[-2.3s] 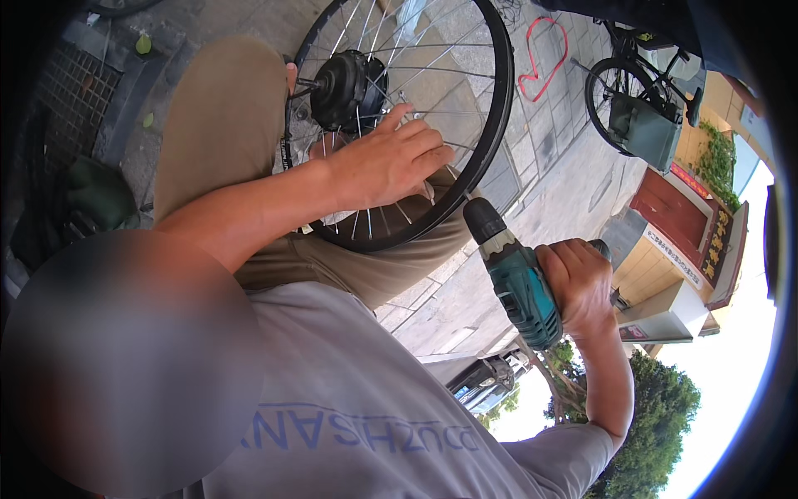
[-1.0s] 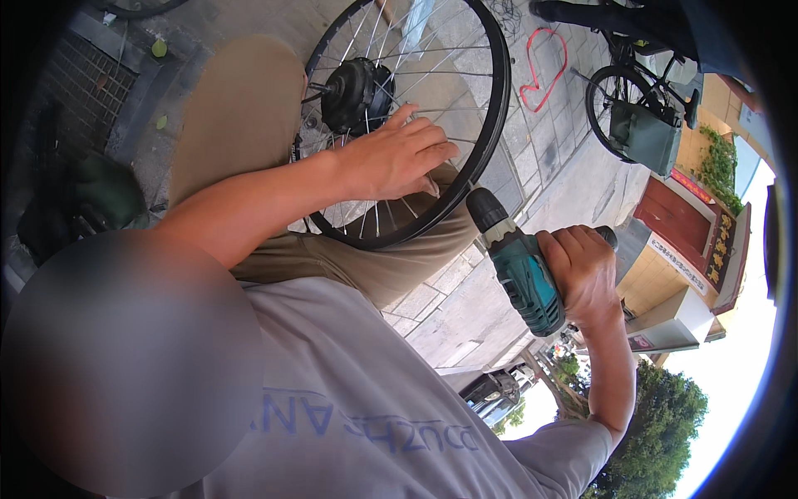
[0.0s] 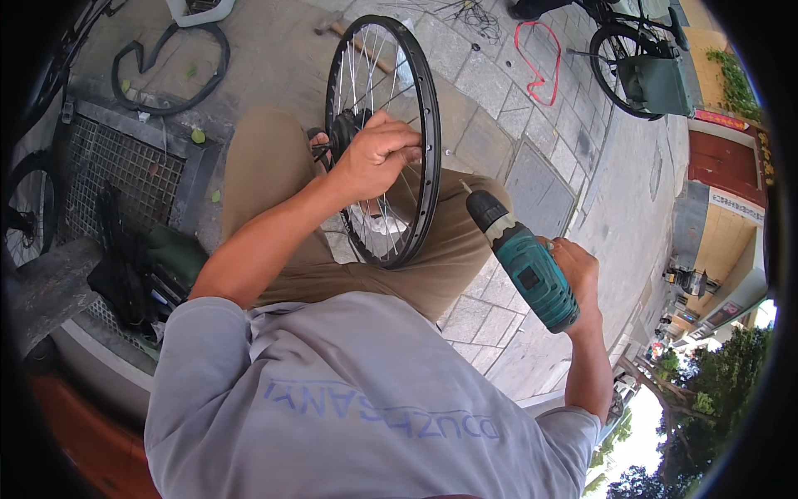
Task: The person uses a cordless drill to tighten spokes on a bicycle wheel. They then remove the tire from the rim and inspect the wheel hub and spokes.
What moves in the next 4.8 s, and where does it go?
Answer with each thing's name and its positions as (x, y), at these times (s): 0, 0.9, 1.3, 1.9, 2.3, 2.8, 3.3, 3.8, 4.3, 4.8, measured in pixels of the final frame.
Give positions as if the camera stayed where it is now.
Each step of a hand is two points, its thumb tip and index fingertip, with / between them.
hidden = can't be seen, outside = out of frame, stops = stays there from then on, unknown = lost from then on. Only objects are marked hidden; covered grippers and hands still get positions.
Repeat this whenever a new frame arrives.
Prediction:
teal cordless drill: (526, 262) (520, 203) (541, 172) (576, 195) (585, 207) (584, 203) (573, 205) (564, 172) (584, 186) (592, 188)
black bicycle wheel with hub motor: (380, 140) (383, 127) (392, 126) (399, 134) (400, 136) (402, 135) (400, 133) (400, 141) (410, 144) (410, 141)
left hand: (415, 153)/(425, 148) (406, 151)/(410, 118) (423, 152)/(430, 113) (442, 155)/(456, 136) (448, 157)/(456, 142) (450, 155)/(458, 140) (449, 155)/(455, 138) (449, 163)/(464, 140) (453, 156)/(467, 147) (458, 158)/(468, 145)
right hand: (530, 278)/(536, 251) (520, 235)/(524, 210) (542, 215)/(538, 186) (581, 227)/(574, 209) (591, 237)/(586, 219) (592, 231)/(590, 215) (582, 215)/(591, 200) (580, 196)/(579, 170) (582, 214)/(582, 195) (581, 223)/(578, 208)

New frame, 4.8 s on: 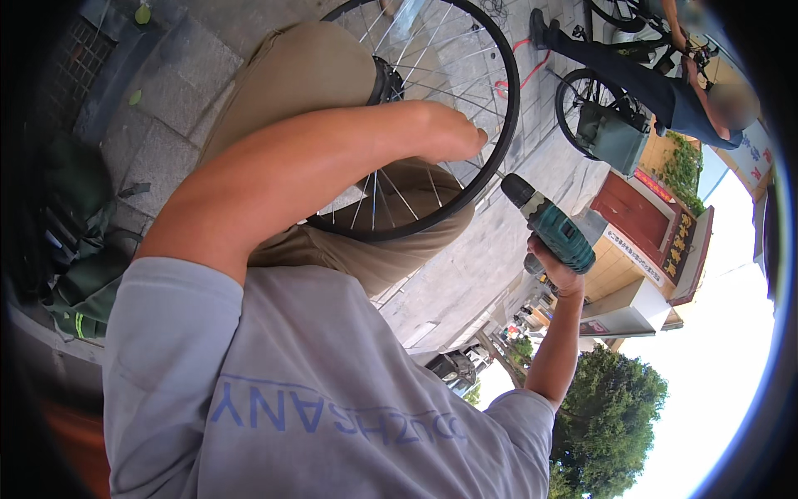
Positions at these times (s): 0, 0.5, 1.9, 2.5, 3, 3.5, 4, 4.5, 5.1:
teal cordless drill: (551, 225) (546, 225) (484, 251) (521, 254) (524, 265) stops
left hand: (450, 148)/(462, 139) (440, 145)/(460, 137) (409, 155)/(412, 158) (436, 176)/(436, 179) (439, 189)/(442, 186) (437, 196)/(446, 191) (434, 191)/(447, 187) stops
right hand: (530, 247)/(532, 234) (525, 243)/(528, 232) (479, 276)/(490, 261) (531, 273)/(543, 259) (529, 267)/(530, 252) (530, 268)/(531, 253) (524, 268)/(524, 254) stops

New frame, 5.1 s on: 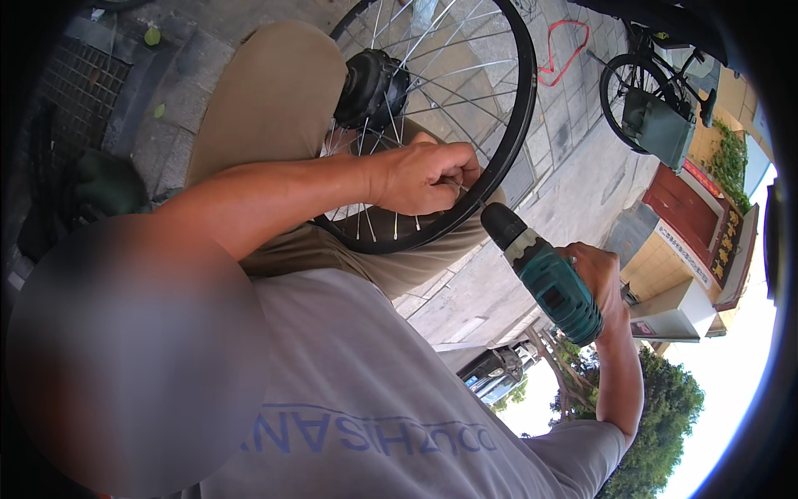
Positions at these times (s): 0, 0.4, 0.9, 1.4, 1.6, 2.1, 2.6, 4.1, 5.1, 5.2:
teal cordless drill: (547, 274) (545, 276) (542, 274) (542, 271) (546, 267) (527, 280) (491, 237) (500, 252) (505, 262) (508, 264)
left hand: (451, 191)/(467, 181) (452, 188)/(467, 181) (450, 195)/(467, 184) (453, 182)/(466, 172) (453, 172)/(462, 168) (450, 161)/(455, 159) (461, 134)/(469, 123) (444, 150)/(458, 128) (435, 144)/(439, 126) (432, 142)/(437, 126)
right hand: (552, 272)/(556, 263) (552, 275)/(555, 259) (555, 273)/(558, 259) (579, 253)/(573, 234) (584, 241)/(574, 224) (564, 273)/(567, 256) (474, 254)/(485, 245) (461, 258)/(474, 235) (499, 288)/(514, 270) (506, 290)/(524, 261)

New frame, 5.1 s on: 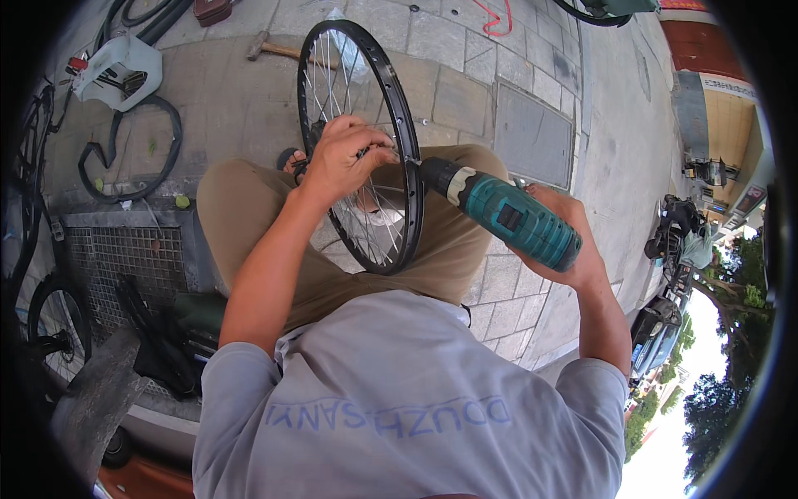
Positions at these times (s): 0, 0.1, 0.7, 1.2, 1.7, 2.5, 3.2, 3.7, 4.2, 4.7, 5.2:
teal cordless drill: (504, 211) (504, 211) (513, 208) (540, 187) (554, 179) (558, 175) (511, 180) (511, 168) (494, 157) (455, 163) (451, 182)
black bicycle wheel with hub motor: (357, 145) (358, 145) (359, 141) (352, 142) (352, 140) (354, 139) (349, 144) (355, 139) (347, 140) stops
left hand: (392, 157)/(387, 143) (390, 157)/(386, 143) (399, 151)/(395, 143) (409, 147)/(401, 144) (415, 150)/(407, 143) (416, 144)/(412, 143) (391, 114)/(380, 91) (392, 107)/(367, 92) (384, 114)/(360, 100) (374, 113)/(354, 98) (382, 127)/(362, 115)
right hand: (516, 239)/(517, 213) (521, 236)/(517, 198) (535, 230)/(543, 201) (551, 207)/(559, 190) (560, 208)/(556, 195) (567, 200)/(565, 188) (544, 164)/(513, 137) (540, 162)/(518, 122) (464, 184)/(467, 168) (426, 198)/(429, 166) (422, 218)/(422, 189)

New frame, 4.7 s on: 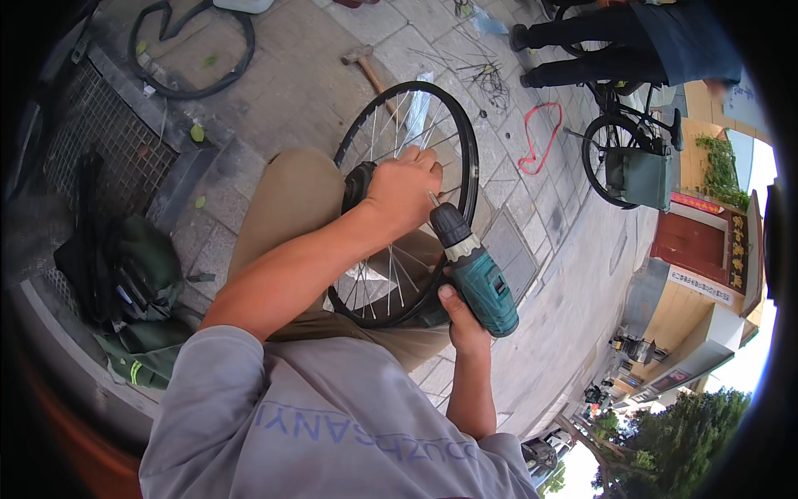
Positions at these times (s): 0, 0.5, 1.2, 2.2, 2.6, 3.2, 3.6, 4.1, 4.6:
teal cordless drill: (476, 274) (467, 287) (481, 323) (527, 327) (522, 335) (525, 331) (526, 331) (523, 326) (508, 328)
black bicycle wheel with hub motor: (394, 200) (395, 199) (395, 207) (404, 210) stops
left hand: (434, 197)/(429, 175) (432, 211)/(424, 192) (422, 216)/(417, 189) (439, 233)/(450, 204) (440, 229)/(450, 205) (442, 225)/(449, 210) (441, 225)/(448, 211) (441, 231)/(447, 209) (462, 225)/(454, 225)
right hand: (442, 288)/(453, 264) (433, 303)/(441, 279) (458, 339)/(464, 332) (496, 345)/(499, 336) (490, 351)/(490, 346) (493, 350)/(495, 352) (495, 352)/(494, 351) (494, 346)/(495, 332) (476, 348)/(480, 334)

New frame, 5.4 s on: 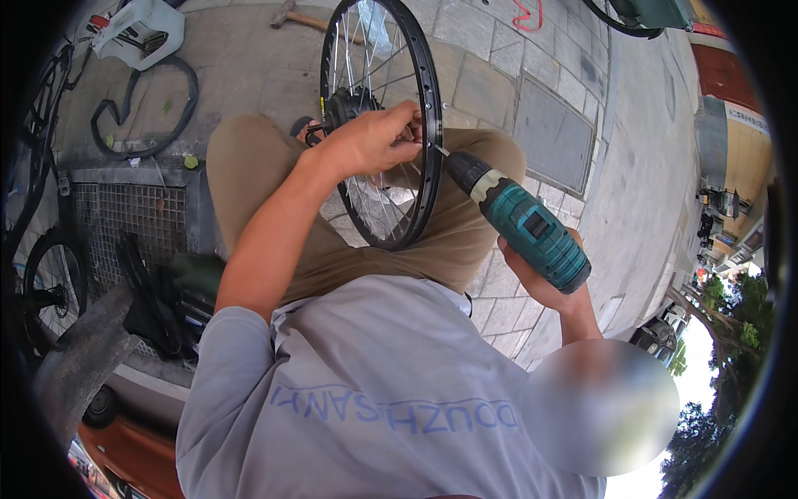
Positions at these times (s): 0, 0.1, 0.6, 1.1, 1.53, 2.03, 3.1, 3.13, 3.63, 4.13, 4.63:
teal cordless drill: (521, 221) (520, 218) (524, 206) (569, 204) (578, 190) (580, 186) (567, 192) (568, 197) (529, 216) (534, 176) (556, 166)
left hand: (414, 149)/(414, 126) (412, 148)/(412, 125) (420, 151)/(420, 126) (443, 150)/(447, 133) (442, 143)/(449, 130) (455, 149)/(450, 130) (439, 109)/(450, 102) (438, 106)/(450, 101) (413, 140)/(423, 138) (414, 140)/(426, 141) (424, 146)/(433, 152)
right hand: (506, 252)/(509, 234) (507, 251)/(509, 233) (511, 237)/(512, 223) (544, 238)/(544, 228) (555, 226)/(556, 229) (558, 222)/(558, 223) (562, 233)/(558, 206) (563, 236)/(560, 210) (524, 250)/(529, 227) (532, 211)/(532, 194) (546, 202)/(540, 184)

